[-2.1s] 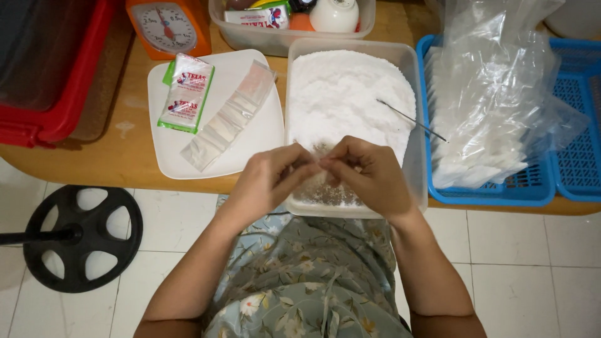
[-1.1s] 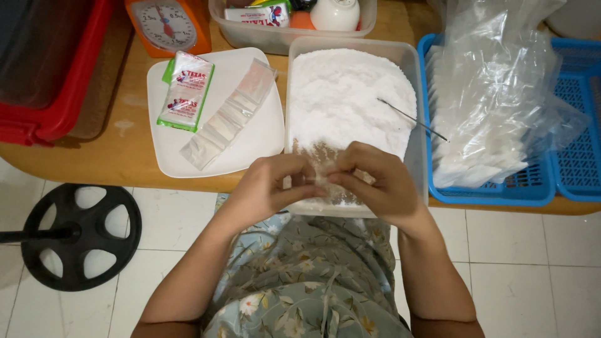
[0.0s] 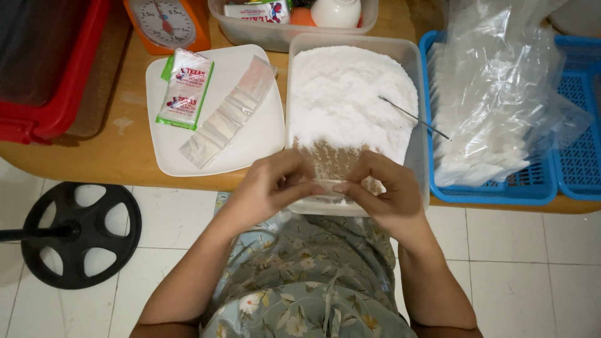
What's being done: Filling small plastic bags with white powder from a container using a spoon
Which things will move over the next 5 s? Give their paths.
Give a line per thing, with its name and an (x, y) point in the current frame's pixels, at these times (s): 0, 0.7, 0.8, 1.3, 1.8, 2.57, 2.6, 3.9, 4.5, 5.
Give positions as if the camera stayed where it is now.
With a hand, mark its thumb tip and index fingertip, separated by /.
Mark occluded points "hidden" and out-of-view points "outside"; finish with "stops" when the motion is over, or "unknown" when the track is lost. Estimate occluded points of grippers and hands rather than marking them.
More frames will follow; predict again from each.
small clear plastic bag: (327, 189) (327, 189) (327, 189) (323, 191) (322, 191) (326, 180) (327, 180) (325, 176) (300, 165) (312, 138)
left hand: (321, 192)/(310, 178) (316, 187)/(294, 200) (317, 196)/(294, 198) (297, 186)/(291, 201) (296, 183)/(281, 198) (280, 189)/(282, 182) (278, 187)/(281, 182) (274, 170)/(272, 180) (235, 139)/(239, 131) (320, 161)/(309, 141)
right hand: (342, 181)/(348, 188) (338, 191)/(339, 188) (342, 187)/(345, 186) (348, 187)/(356, 188) (349, 193)/(357, 190) (367, 178)/(377, 178) (366, 179)/(375, 178) (384, 165)/(391, 160) (366, 155)/(369, 148) (322, 158)/(332, 137)

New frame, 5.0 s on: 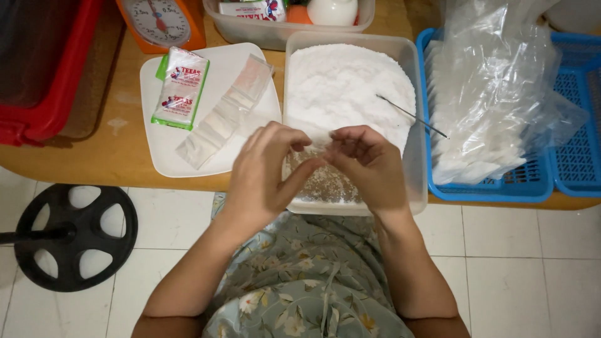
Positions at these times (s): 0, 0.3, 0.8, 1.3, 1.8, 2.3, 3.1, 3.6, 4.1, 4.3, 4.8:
small clear plastic bag: (312, 138) (292, 129) (275, 120) (277, 118) (277, 119) (278, 119) (321, 136) (325, 137) (323, 138) (324, 138) (297, 127)
long metal spoon: (405, 111) (405, 111) (405, 111) (406, 107) (438, 118) (396, 167) (396, 156) (399, 166) (373, 168) (362, 167) (317, 144)
left hand: (320, 160)/(309, 141) (330, 159)/(303, 146) (316, 137)/(310, 136) (327, 138)/(325, 136) (332, 137)/(326, 136) (330, 134)/(324, 134) (323, 124)/(321, 123) (324, 119)/(322, 122) (325, 126)/(323, 127) (324, 128)/(321, 130) (299, 117)/(299, 117)
right hand: (322, 158)/(332, 136) (314, 184)/(322, 146) (333, 170)/(339, 131) (427, 122)/(430, 113) (461, 121)/(451, 116) (403, 178)/(402, 172) (416, 178)/(410, 168) (446, 194)/(436, 181) (401, 195)/(392, 180) (380, 194)/(376, 179) (334, 167)/(321, 152)

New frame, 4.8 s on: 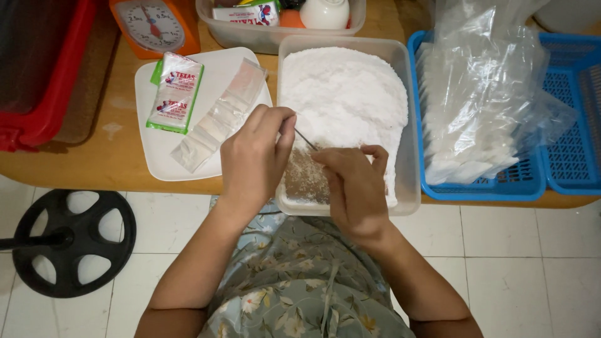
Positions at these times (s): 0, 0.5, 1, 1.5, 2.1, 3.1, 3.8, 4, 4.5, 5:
small clear plastic bag: (291, 129) (264, 118) (261, 119) (260, 119) (258, 120) hidden (259, 118) stops
long metal spoon: (311, 145) (392, 159) (369, 162) (379, 155) (374, 163) (330, 139) (367, 171) (363, 155) (379, 154) (377, 157)
left hand: (293, 118)/(292, 118) (308, 121)/(307, 124) (307, 121)/(306, 122) (308, 121)/(306, 123) (308, 121)/(307, 120) (298, 114)/(299, 112) (308, 118)/(306, 119) stops
right hand: (328, 167)/(315, 153) (408, 173)/(405, 170) (369, 177)/(368, 168) (399, 176)/(391, 165) (420, 187)/(409, 175) (351, 163)/(341, 150) (369, 189)/(372, 180) (366, 169)/(368, 159) (402, 177)/(396, 164) (418, 182)/(409, 168)

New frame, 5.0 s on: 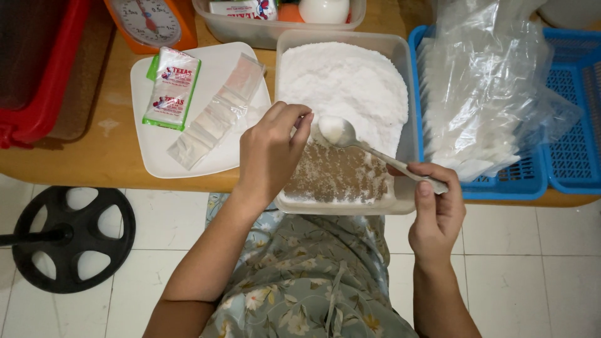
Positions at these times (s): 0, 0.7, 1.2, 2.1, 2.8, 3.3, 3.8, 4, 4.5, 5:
long metal spoon: (380, 155) (339, 145) (346, 142) (369, 147) (390, 153) (367, 150) (320, 139) (315, 132) (378, 169) (355, 149)
left hand: (311, 114)/(309, 114) (308, 117)/(309, 116) (301, 110)/(301, 110) (307, 114)/(306, 115) (308, 114)/(307, 115) (307, 116)/(306, 116) (301, 113)/(301, 112) (296, 109)/(295, 108) (307, 114)/(304, 113) (306, 113)/(305, 115)
right hand: (421, 181)/(412, 167) (363, 168)/(358, 154) (367, 167)/(365, 150) (379, 160)/(375, 149) (429, 180)/(419, 165) (407, 175)/(396, 160) (342, 159)/(331, 150) (340, 160)/(329, 148) (394, 183)/(391, 176) (358, 167)/(356, 157)

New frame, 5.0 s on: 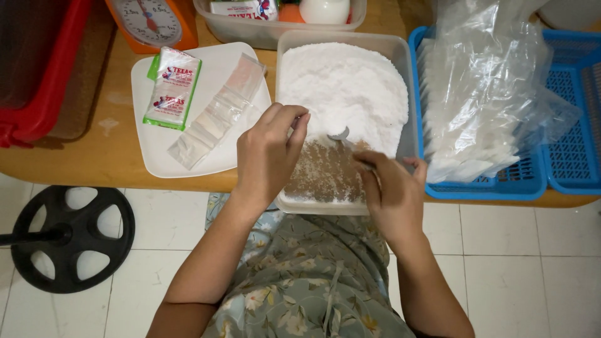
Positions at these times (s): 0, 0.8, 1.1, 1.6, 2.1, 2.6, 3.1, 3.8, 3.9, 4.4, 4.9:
long metal spoon: (355, 149) (388, 155) (378, 153) (344, 142) (346, 142) (387, 177) (368, 142) (382, 151) (381, 152) (354, 147) (318, 140)
left hand: (306, 114)/(306, 115) (307, 113)/(305, 114) (308, 114)/(306, 114) (305, 115)/(304, 114) (298, 109)/(296, 109) (301, 113)/(299, 113) (302, 115)/(302, 115) (303, 114)/(302, 115) (302, 113)/(302, 114) (304, 115)/(303, 115) (289, 108)/(289, 108)
right hand: (358, 167)/(356, 157) (429, 181)/(417, 166) (422, 179)/(412, 165) (370, 159)/(363, 146) (371, 162)/(368, 149) (400, 189)/(397, 181) (382, 160)/(377, 149) (423, 177)/(412, 162) (425, 179)/(414, 164) (388, 165)/(380, 152) (341, 164)/(332, 148)

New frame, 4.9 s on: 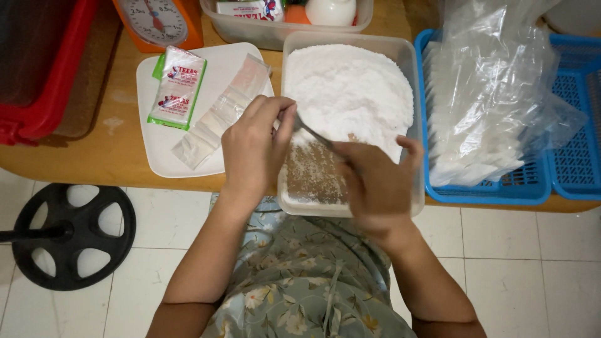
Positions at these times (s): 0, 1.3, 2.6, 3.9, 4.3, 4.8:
long metal spoon: (321, 140) (345, 149) (347, 144) (332, 151) (340, 148) (373, 153)
left hand: (293, 108)/(292, 108) (304, 113)/(303, 114) stops
right hand: (344, 164)/(335, 148) (356, 168)/(354, 158) (376, 163)/(368, 148) (341, 172)/(343, 161) (353, 168)/(353, 156) (409, 178)/(402, 162)

